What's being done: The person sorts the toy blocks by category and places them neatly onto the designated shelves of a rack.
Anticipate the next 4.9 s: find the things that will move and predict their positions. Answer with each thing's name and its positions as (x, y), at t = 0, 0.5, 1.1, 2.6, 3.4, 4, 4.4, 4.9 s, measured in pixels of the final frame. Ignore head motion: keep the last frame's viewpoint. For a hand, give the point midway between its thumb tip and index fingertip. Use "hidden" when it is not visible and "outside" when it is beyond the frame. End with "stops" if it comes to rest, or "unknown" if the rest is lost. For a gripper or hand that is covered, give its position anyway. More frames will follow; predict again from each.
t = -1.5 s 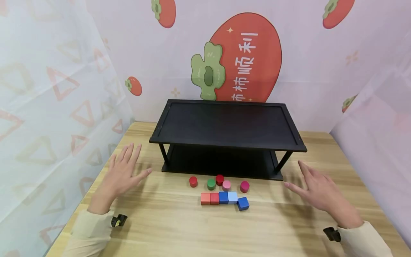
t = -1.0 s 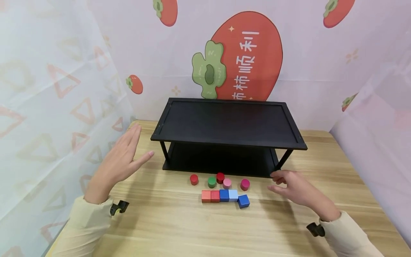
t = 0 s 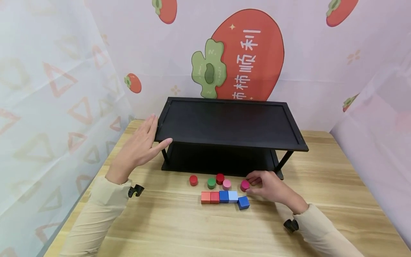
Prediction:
magenta cylinder block: (245, 186) (245, 185) (243, 183) (222, 161) (190, 134) (171, 125) (168, 126) (167, 127)
right hand: (247, 187) (245, 189) (243, 188) (222, 165) (189, 137) (170, 128) (167, 128) (166, 128)

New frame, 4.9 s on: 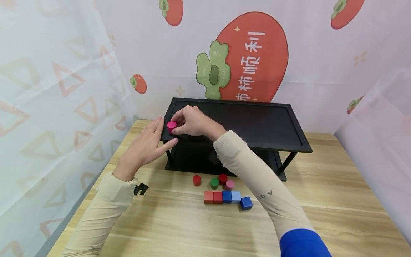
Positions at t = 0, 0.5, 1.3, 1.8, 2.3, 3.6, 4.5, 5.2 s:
light pink cylinder block: (230, 185) (230, 185) (230, 185) (230, 185) (230, 185) (229, 180) (214, 151) (205, 131)
right hand: (171, 128) (183, 127) (222, 171) (233, 183) (231, 187) (228, 184) (215, 153) (206, 133)

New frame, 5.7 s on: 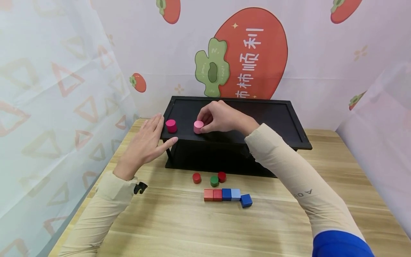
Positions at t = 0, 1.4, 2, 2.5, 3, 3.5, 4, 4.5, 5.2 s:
red cylinder block: (222, 176) (222, 176) (222, 176) (222, 176) (220, 176) (220, 176) (224, 176) (223, 173) (223, 135)
right hand: (198, 129) (205, 136) (217, 168) (220, 178) (220, 178) (221, 179) (224, 178) (223, 175) (224, 136)

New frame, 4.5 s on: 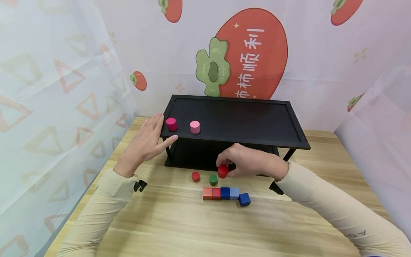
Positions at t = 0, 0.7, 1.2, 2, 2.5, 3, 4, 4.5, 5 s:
red cylinder block: (223, 171) (223, 133) (221, 127) stops
right hand: (223, 174) (225, 135) (223, 127) (222, 125) (221, 136) (218, 156) (216, 180) stops

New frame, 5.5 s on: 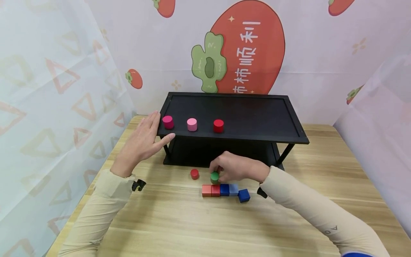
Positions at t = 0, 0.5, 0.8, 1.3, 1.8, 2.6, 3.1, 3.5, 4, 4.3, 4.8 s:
green cylinder block: (215, 177) (222, 172) (231, 164) (240, 144) (239, 126) stops
right hand: (215, 179) (223, 175) (233, 167) (243, 146) (242, 126) (241, 126) (242, 125) (236, 125) (218, 149) (208, 162) (199, 173)

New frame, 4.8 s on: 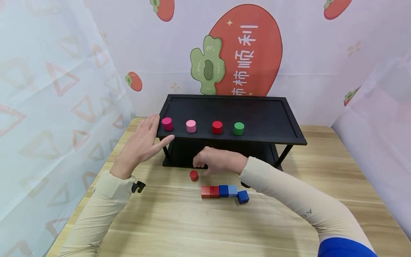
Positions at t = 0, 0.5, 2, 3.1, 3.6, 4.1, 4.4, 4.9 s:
red cylinder block: (194, 176) (194, 176) (213, 176) (274, 157) (276, 134) (267, 130) (264, 130) (263, 130)
right hand: (198, 174) (195, 177) (212, 180) (275, 160) (278, 136) (268, 131) stops

